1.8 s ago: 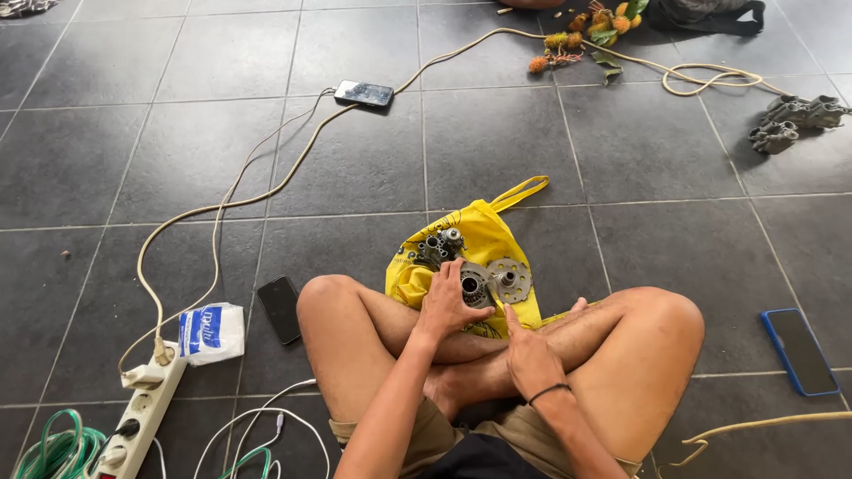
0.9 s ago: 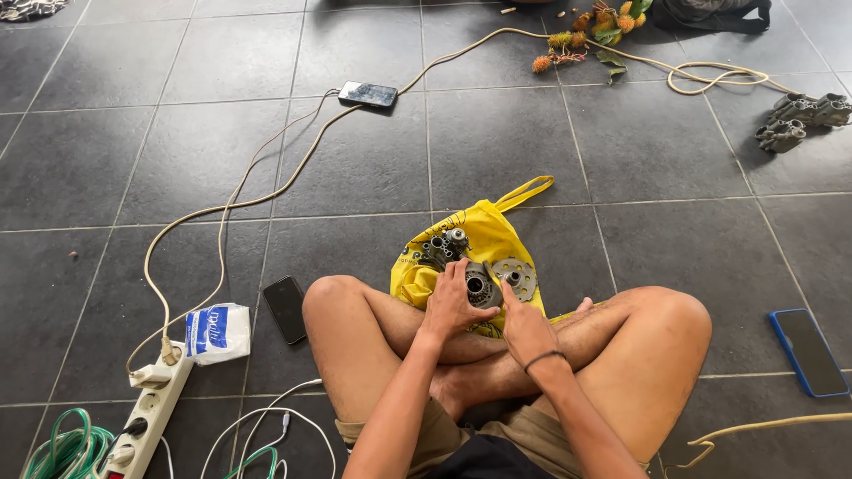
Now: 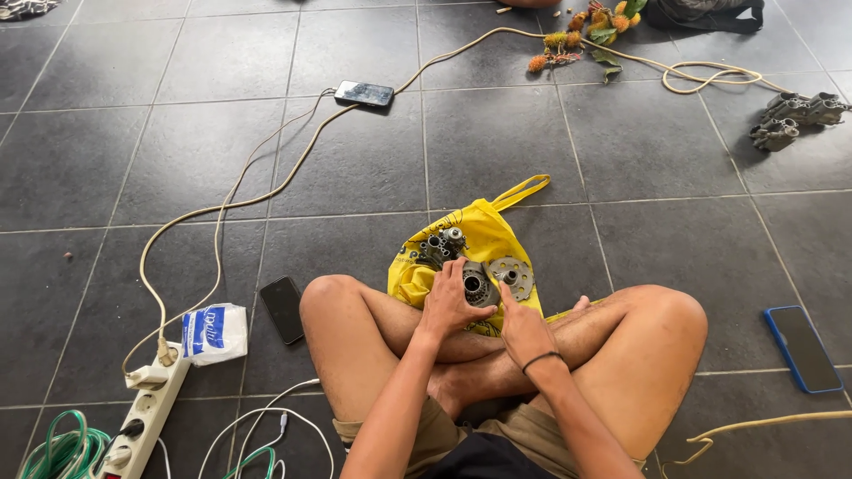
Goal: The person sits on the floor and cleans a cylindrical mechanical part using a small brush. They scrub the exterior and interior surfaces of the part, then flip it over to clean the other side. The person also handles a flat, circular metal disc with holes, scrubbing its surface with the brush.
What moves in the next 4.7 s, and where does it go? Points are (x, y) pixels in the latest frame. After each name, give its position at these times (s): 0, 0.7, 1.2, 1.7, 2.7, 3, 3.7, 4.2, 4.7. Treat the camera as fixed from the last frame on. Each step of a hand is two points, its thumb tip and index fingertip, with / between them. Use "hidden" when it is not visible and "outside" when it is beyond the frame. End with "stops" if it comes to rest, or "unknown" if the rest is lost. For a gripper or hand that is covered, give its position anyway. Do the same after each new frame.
right hand: (506, 308)/(498, 283) (504, 306)/(496, 280) (503, 299)/(496, 274) (505, 300)/(500, 280) (501, 287)/(495, 266) (493, 288)/(489, 269) (491, 283)/(494, 278) (496, 288)/(501, 289) (496, 290)/(502, 295)

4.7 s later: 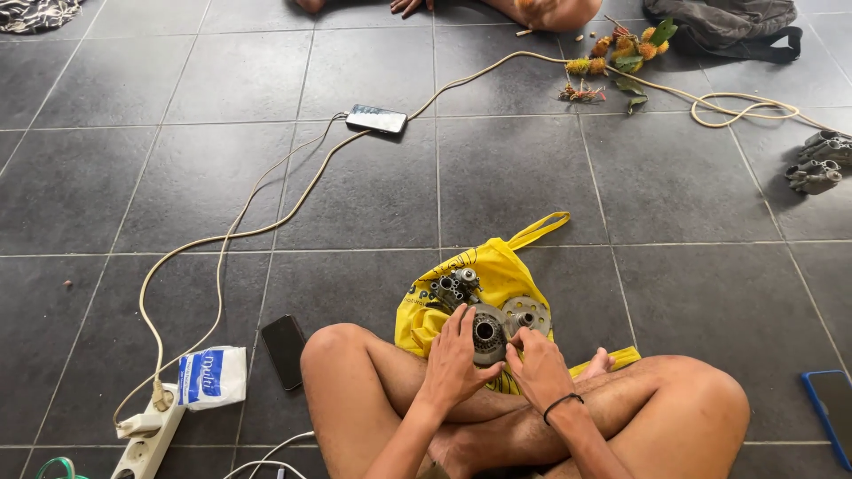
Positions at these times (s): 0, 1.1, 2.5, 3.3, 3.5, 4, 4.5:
small cleaning brush: (511, 339) (507, 326) (502, 327) (509, 335) (503, 319) (510, 336) (515, 336)
left hand: (501, 364)/(474, 309) (383, 337)/(378, 322) (73, 345)/(64, 316) (497, 361)/(478, 304) (505, 365)/(480, 303) (505, 360)/(479, 303) (510, 352)/(482, 301)
right hand: (509, 345)/(515, 350) (505, 341)/(506, 329) (498, 333)/(498, 327) (506, 342)/(507, 336) (501, 324)/(501, 319) (505, 341)/(505, 337) (511, 342)/(511, 336)

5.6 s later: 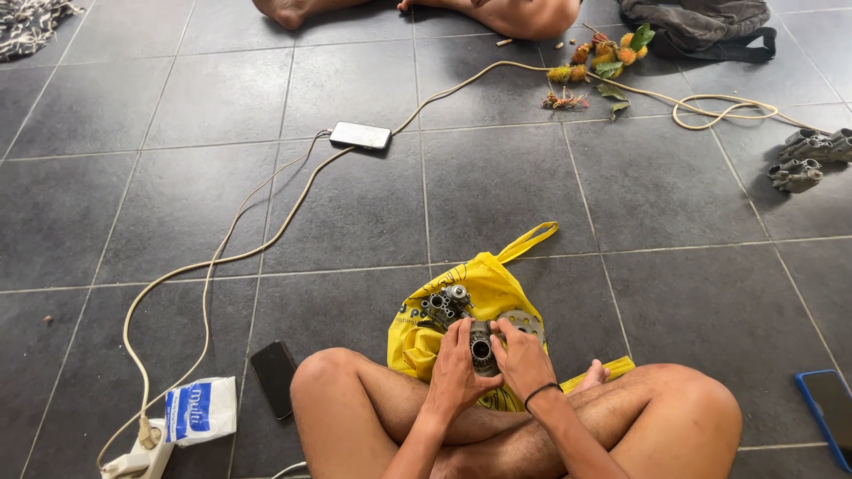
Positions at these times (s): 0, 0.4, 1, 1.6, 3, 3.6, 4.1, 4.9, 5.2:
small cleaning brush: (495, 333) (504, 350) (506, 355) (509, 361) (507, 336) (503, 336) (501, 332) (502, 341) (509, 360)
right hand: (493, 337)/(492, 330) (502, 359)/(501, 354) (501, 360)/(501, 356) (503, 364)/(503, 360) (504, 338)/(504, 334) (499, 340)/(500, 334) (496, 335)/(498, 333) (499, 345)/(499, 345) (504, 367)/(505, 362)

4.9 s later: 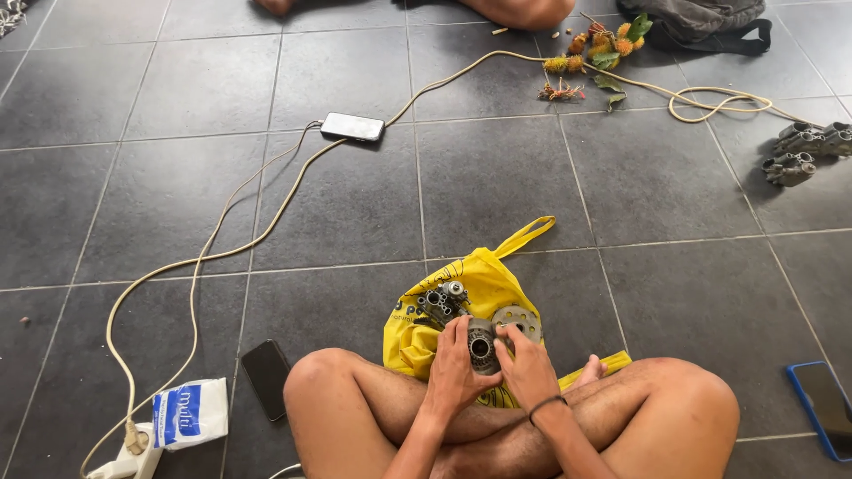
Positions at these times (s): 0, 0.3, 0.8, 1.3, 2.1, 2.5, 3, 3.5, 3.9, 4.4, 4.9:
small cleaning brush: (501, 337) (507, 356) (509, 358) (500, 331) (512, 360) (505, 334) (509, 336) (502, 327) (504, 332) (507, 340) (508, 348)
right hand: (498, 341)/(497, 341) (503, 363)/(503, 358) (504, 365)/(504, 359) (497, 336)/(498, 333) (508, 364)/(508, 360) (501, 339)/(503, 334) (508, 341)/(509, 337) (498, 331)/(499, 325) (501, 337)/(502, 334) (506, 348)/(506, 342) (506, 355)/(505, 348)

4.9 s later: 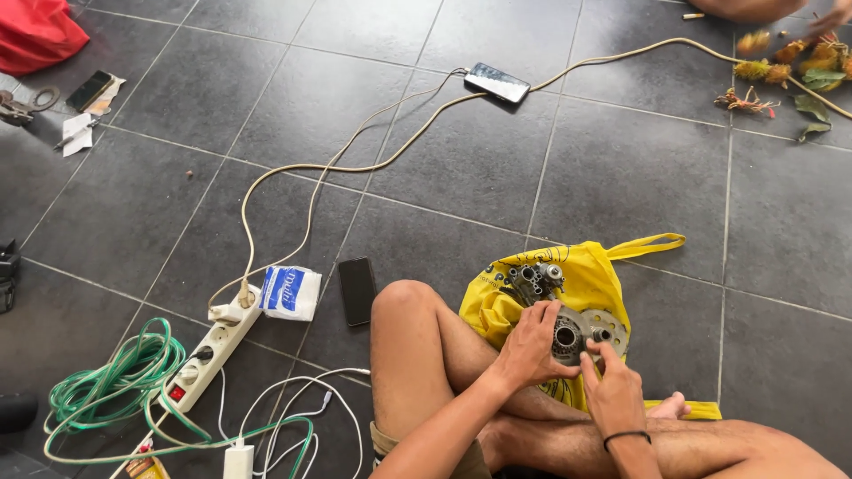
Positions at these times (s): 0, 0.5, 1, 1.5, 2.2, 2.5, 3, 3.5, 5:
small cleaning brush: (588, 350) (585, 323) (585, 327) (588, 347) (584, 331) (586, 351) (586, 332) (586, 325) (587, 360)
right hand: (584, 355)/(584, 349) (584, 327)/(582, 321) (583, 332)/(584, 332) (584, 352)/(584, 351) (581, 336)/(581, 335) (583, 357)/(583, 351) (585, 337)/(583, 335) (583, 330)/(582, 329) (581, 363)/(583, 359)

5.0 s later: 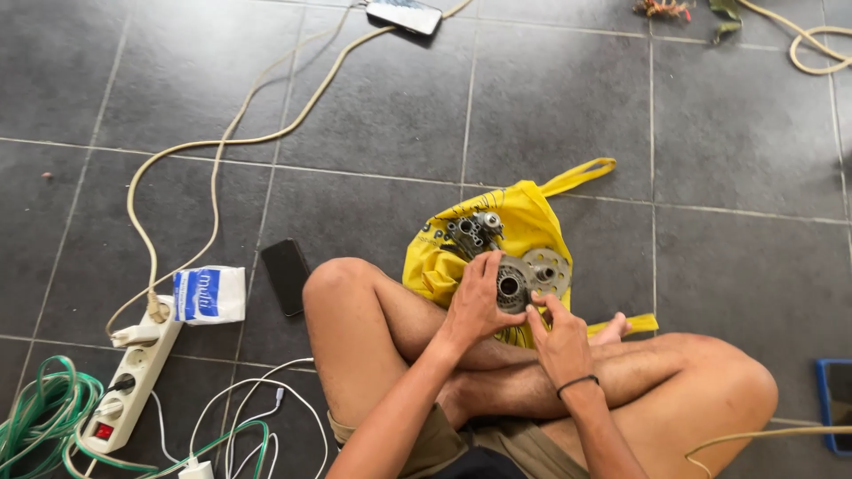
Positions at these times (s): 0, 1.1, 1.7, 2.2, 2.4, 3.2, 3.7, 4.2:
round metal hub with splined center: (511, 285) (508, 287) (501, 286) (496, 285) stops
small cleaning brush: (535, 303) (535, 300) (528, 293) (525, 291) (524, 288) (527, 298) (525, 274) (520, 275)
left hand: (528, 319)/(502, 251) (525, 319)/(502, 254) (516, 311)/(497, 253) (510, 311)/(492, 253) (510, 312)/(490, 252) (507, 308)/(489, 250) (510, 312)/(492, 254) (506, 320)/(492, 256)
right hand: (529, 308)/(531, 303) (528, 303)/(528, 297) (525, 297)/(524, 293) (521, 296)/(522, 290) (521, 294)/(520, 286) (523, 304)/(523, 297) (524, 279)/(522, 275) (520, 278)/(511, 281)

